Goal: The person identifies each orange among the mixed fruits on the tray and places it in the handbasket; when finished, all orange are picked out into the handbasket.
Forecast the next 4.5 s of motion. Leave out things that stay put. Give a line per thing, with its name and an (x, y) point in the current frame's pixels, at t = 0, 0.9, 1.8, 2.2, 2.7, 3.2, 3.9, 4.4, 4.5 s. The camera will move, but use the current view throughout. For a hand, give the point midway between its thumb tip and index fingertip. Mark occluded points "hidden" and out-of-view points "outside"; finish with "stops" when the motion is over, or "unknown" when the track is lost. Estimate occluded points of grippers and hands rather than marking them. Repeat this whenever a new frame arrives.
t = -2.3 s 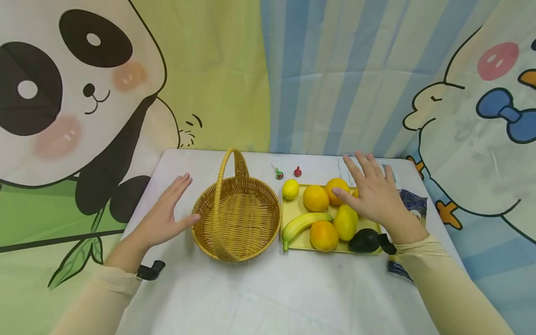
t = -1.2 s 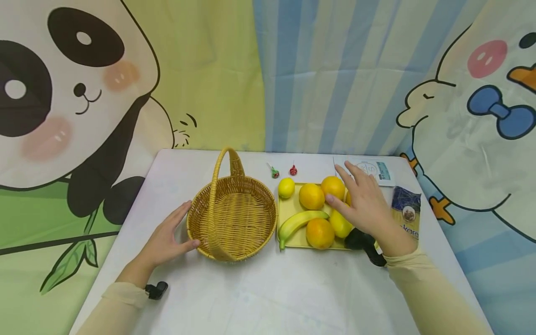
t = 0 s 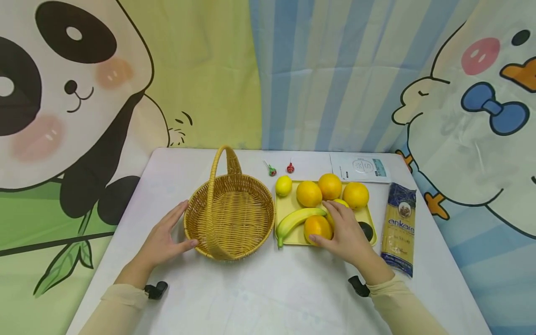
orange: (317, 230) (317, 230) (316, 230) (317, 231) (319, 228) (324, 222) (322, 213) (319, 205) (318, 204)
right hand: (315, 221) (312, 228) (313, 231) (312, 232) (314, 229) (320, 223) (318, 213) (315, 206) (313, 204)

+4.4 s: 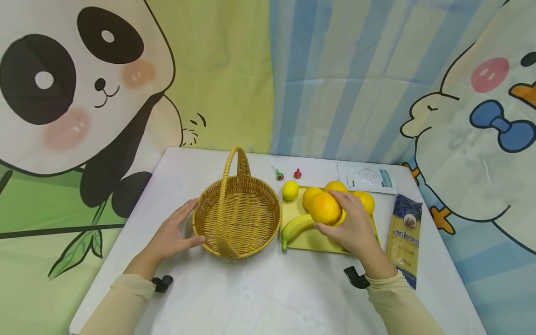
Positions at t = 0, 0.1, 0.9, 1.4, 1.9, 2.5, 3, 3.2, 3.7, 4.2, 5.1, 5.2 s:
orange: (325, 208) (324, 207) (313, 196) (304, 192) (293, 188) (280, 187) (271, 188) (267, 188) (258, 189) (252, 190) (242, 191) (241, 191)
right hand: (321, 210) (319, 208) (308, 197) (298, 192) (288, 188) (275, 187) (266, 188) (261, 188) (252, 190) (245, 190) (237, 191) (236, 191)

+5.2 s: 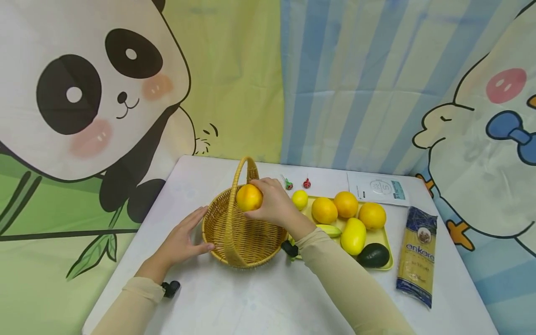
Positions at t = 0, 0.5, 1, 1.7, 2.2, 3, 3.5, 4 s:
orange: (250, 198) (245, 199) (240, 202) (237, 206) (235, 206) (234, 208) (234, 208) (234, 213)
right hand: (244, 199) (239, 200) (234, 203) (232, 207) (231, 208) stops

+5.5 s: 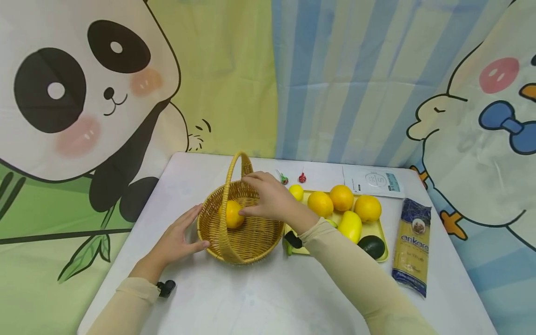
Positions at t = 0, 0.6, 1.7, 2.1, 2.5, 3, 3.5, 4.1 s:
right hand: (238, 196) (256, 197) (309, 189) (326, 184) (341, 180) (354, 177) (363, 178) (369, 183)

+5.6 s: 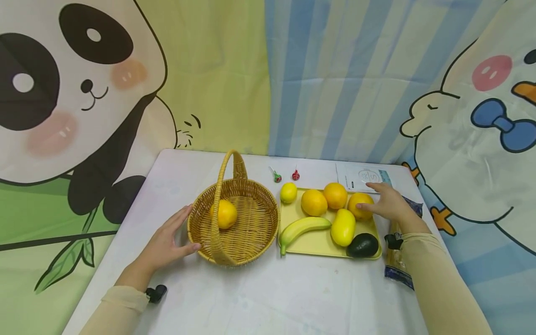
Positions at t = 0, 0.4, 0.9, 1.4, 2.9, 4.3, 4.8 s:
orange: (361, 206) (361, 206) (361, 205) (361, 205) (363, 204) (351, 194) (345, 192)

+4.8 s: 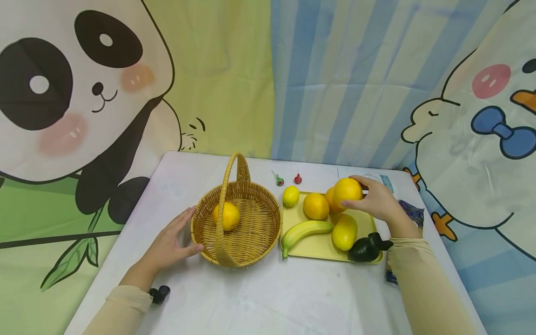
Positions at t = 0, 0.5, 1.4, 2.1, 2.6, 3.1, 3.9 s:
orange: (348, 194) (340, 191) (322, 186) (303, 184) (288, 183) (269, 182) (251, 187)
right hand: (344, 190) (337, 187) (318, 183) (298, 181) (282, 181) (262, 181) (244, 186)

